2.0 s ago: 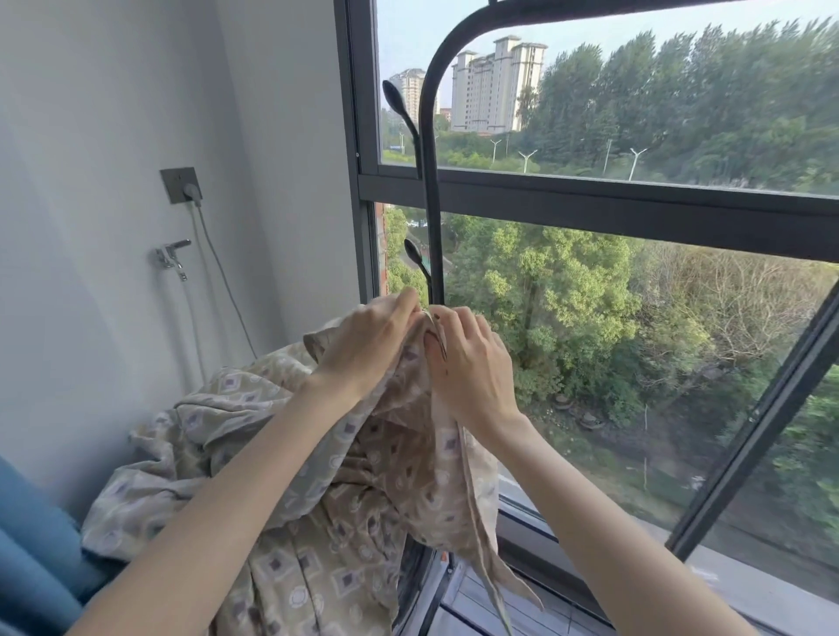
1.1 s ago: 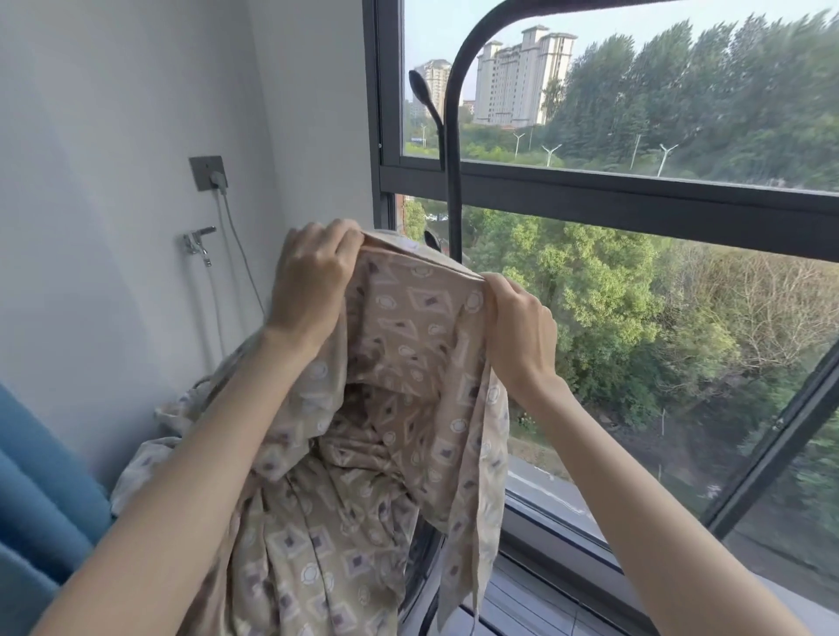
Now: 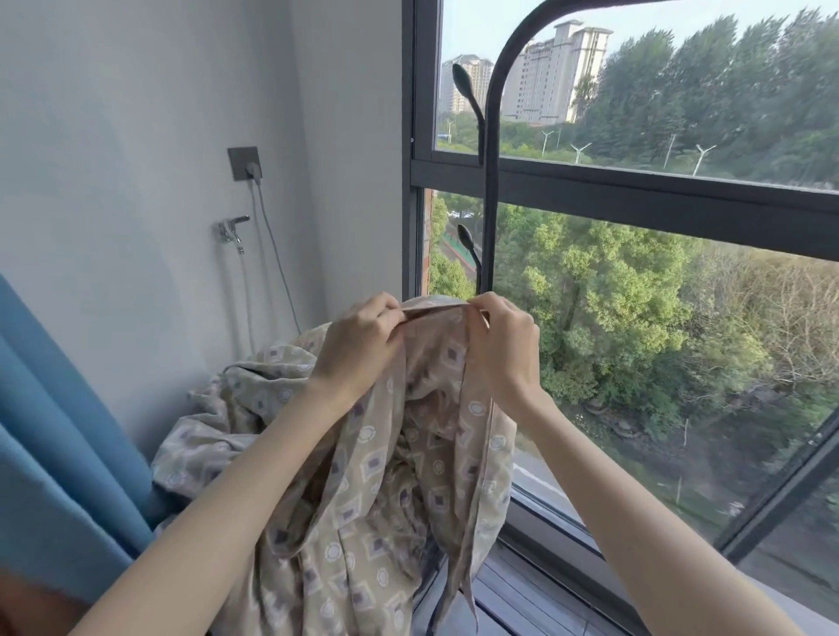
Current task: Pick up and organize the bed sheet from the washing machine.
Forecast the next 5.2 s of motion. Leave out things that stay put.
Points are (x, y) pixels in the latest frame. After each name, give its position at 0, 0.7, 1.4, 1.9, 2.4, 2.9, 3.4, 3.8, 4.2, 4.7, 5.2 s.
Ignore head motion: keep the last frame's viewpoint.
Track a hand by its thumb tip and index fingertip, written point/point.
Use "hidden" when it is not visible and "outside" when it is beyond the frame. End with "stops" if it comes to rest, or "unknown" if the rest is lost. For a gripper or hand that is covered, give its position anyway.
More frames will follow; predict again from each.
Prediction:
beige patterned bed sheet: (367, 459) (360, 449) (347, 469) (357, 466) (370, 457) (373, 463) (375, 467) (382, 467) (375, 463) (390, 447) (392, 454)
left hand: (400, 328)/(399, 323) (321, 306)/(334, 286) (350, 299)/(352, 303) (355, 328)/(346, 328) (298, 366)/(305, 346) (389, 345)/(346, 305) (391, 330)/(377, 323) (366, 303)/(369, 296) (330, 272)/(341, 267) (336, 245)/(321, 243) (256, 266)/(274, 233)
right hand: (476, 303)/(471, 305) (494, 324)/(488, 302) (404, 334)/(395, 289) (437, 303)/(417, 291) (476, 287)/(464, 287) (445, 282)/(434, 277) (451, 268)/(437, 259) (464, 308)/(452, 307) (496, 387)/(489, 376) (543, 324)/(530, 328) (463, 259)/(490, 248)

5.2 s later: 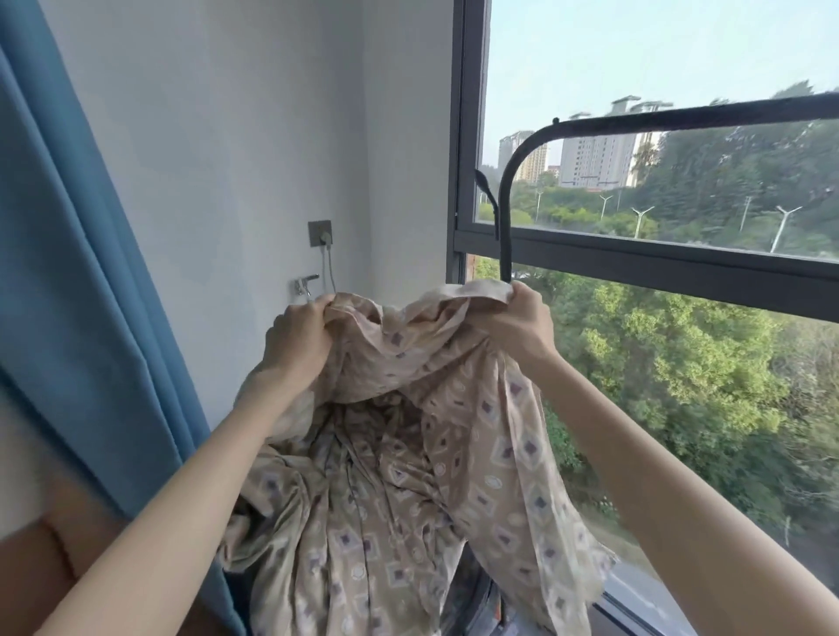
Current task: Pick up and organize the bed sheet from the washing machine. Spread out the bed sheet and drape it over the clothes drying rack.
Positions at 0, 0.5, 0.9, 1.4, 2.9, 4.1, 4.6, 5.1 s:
beige patterned bed sheet: (406, 459) (336, 467) (327, 459) hidden hidden outside outside outside
left hand: (322, 311)/(336, 289) (221, 257)/(240, 250) (183, 99)/(215, 102) unknown
right hand: (468, 312)/(489, 304) (450, 260)/(458, 250) (584, 158)/(614, 131) unknown

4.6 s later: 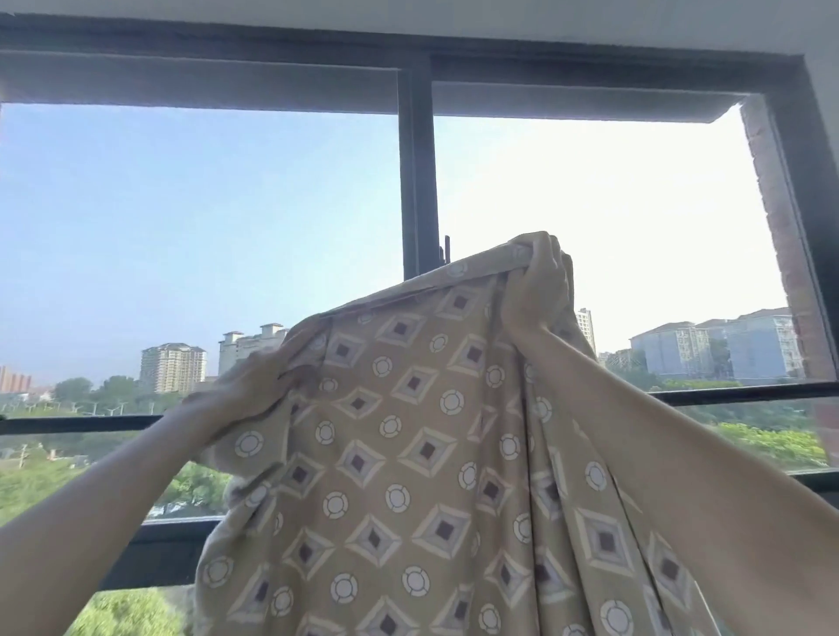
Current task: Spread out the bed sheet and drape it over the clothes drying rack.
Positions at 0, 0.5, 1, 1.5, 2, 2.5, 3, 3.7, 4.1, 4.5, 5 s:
beige patterned bed sheet: (439, 459) (426, 493) (418, 519) (412, 564) (415, 617) outside (403, 521) (379, 513) (381, 547) (390, 546) (384, 590)
left hand: (309, 362)/(323, 315) (314, 382)/(324, 342) (305, 383)/(324, 354) (312, 390)/(311, 387) (255, 442)/(240, 406) (233, 532)/(231, 546) (271, 320)/(269, 342) (285, 385)/(245, 370) (278, 379)/(241, 399) (398, 405)/(393, 415) (399, 404)/(388, 411)
right hand: (537, 257)/(522, 249) (511, 316)/(503, 310) (447, 378)/(459, 368) (403, 435)/(406, 403) (413, 421)/(430, 414) (428, 415)/(419, 397) (464, 301)/(466, 328) (448, 348)/(440, 363) (415, 373)/(426, 392) (417, 384)/(426, 388) (464, 439)/(506, 396)

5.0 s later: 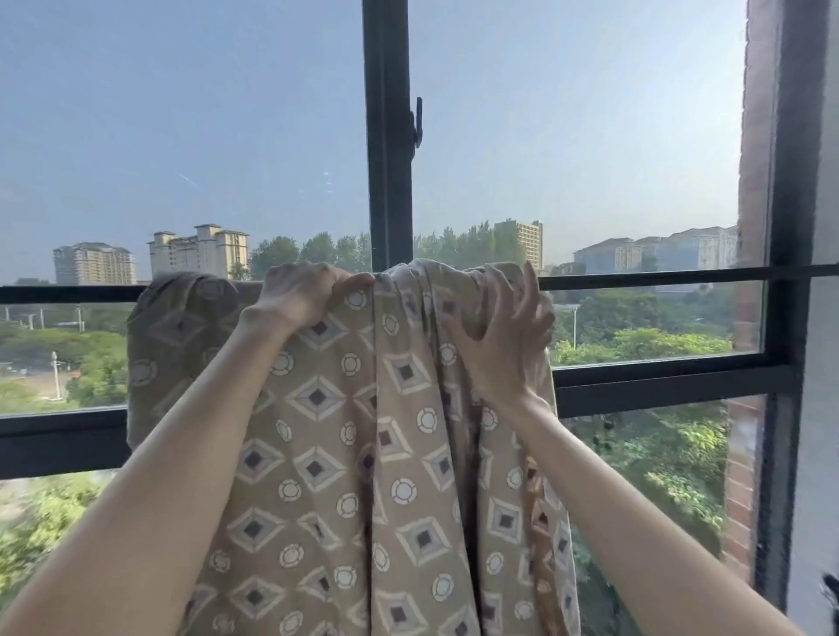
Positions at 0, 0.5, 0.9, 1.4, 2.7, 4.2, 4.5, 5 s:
beige patterned bed sheet: (361, 452) (338, 487) (373, 469) (396, 379) (379, 429) (406, 387) (407, 391) (410, 403)
left hand: (373, 275)/(358, 287) (369, 278)/(338, 292) (365, 270)/(335, 293) (345, 249)/(340, 285) (431, 263)/(405, 300) (414, 218)/(402, 224) (484, 238)/(460, 231) (523, 276)/(508, 260)
right hand: (442, 313)/(487, 270) (386, 449)/(456, 335) (465, 339)/(488, 269) (433, 159)/(431, 149) (445, 338)/(524, 269) (506, 223)/(501, 220) (501, 232)/(516, 211) (545, 226)/(560, 213)

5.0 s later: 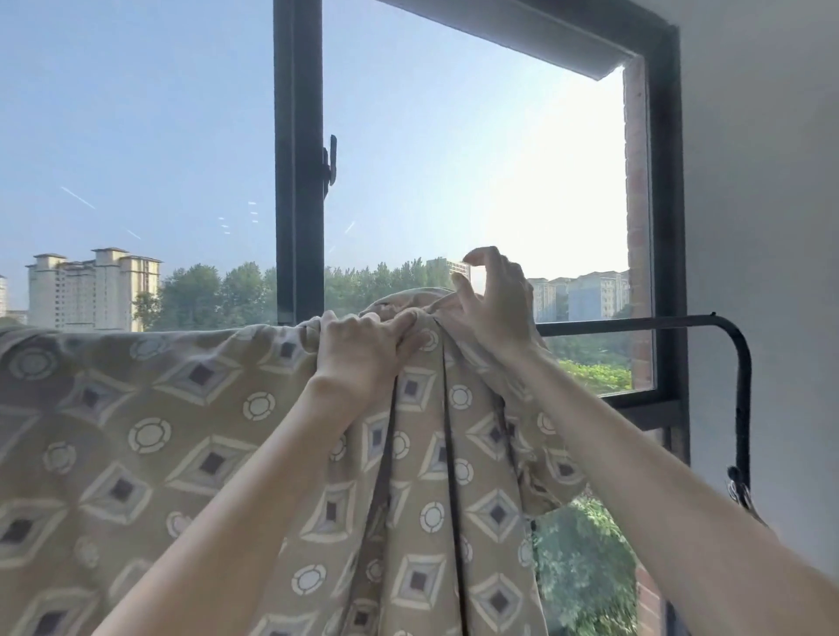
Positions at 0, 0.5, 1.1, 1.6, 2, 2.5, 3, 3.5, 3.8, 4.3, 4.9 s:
beige patterned bed sheet: (302, 479) (274, 517) (386, 440) (387, 444) (411, 460) (411, 480) (448, 436) (450, 441) (480, 448) (471, 461) (502, 420)
left hand: (430, 328)/(417, 309) (428, 330)/(411, 311) (419, 288)/(391, 292) (417, 288)/(400, 285) (523, 319)/(496, 312) (515, 316)/(495, 297) (506, 308)/(489, 281) (504, 303)/(483, 287) (563, 329)/(540, 319) (526, 327)/(535, 312) (522, 309)/(521, 290)
right hand: (453, 274)/(468, 261) (430, 465)/(498, 394) (561, 196)/(544, 166) (484, 276)/(499, 282) (530, 270)/(535, 267) (545, 396)/(555, 380) (612, 202)/(610, 195) (548, 275)/(554, 268) (569, 268)/(573, 263) (600, 350)/(616, 343) (617, 234)/(610, 238)

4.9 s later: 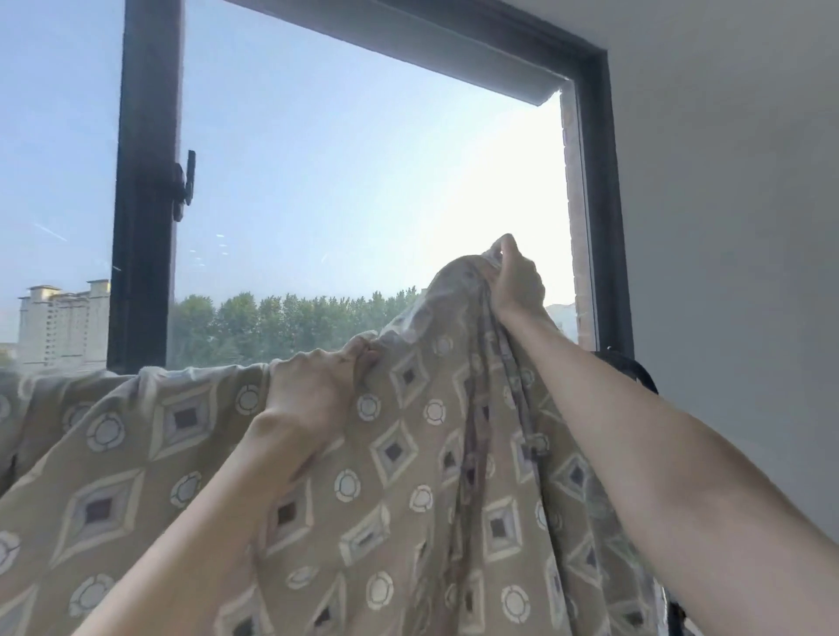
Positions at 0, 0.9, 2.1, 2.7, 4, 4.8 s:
beige patterned bed sheet: (347, 492) (268, 560) outside (61, 599) outside outside
left hand: (366, 350)/(375, 325) (277, 352)/(267, 354) outside outside outside outside
right hand: (504, 258)/(498, 262) (359, 345)/(364, 360) outside (100, 338)/(104, 330) outside outside

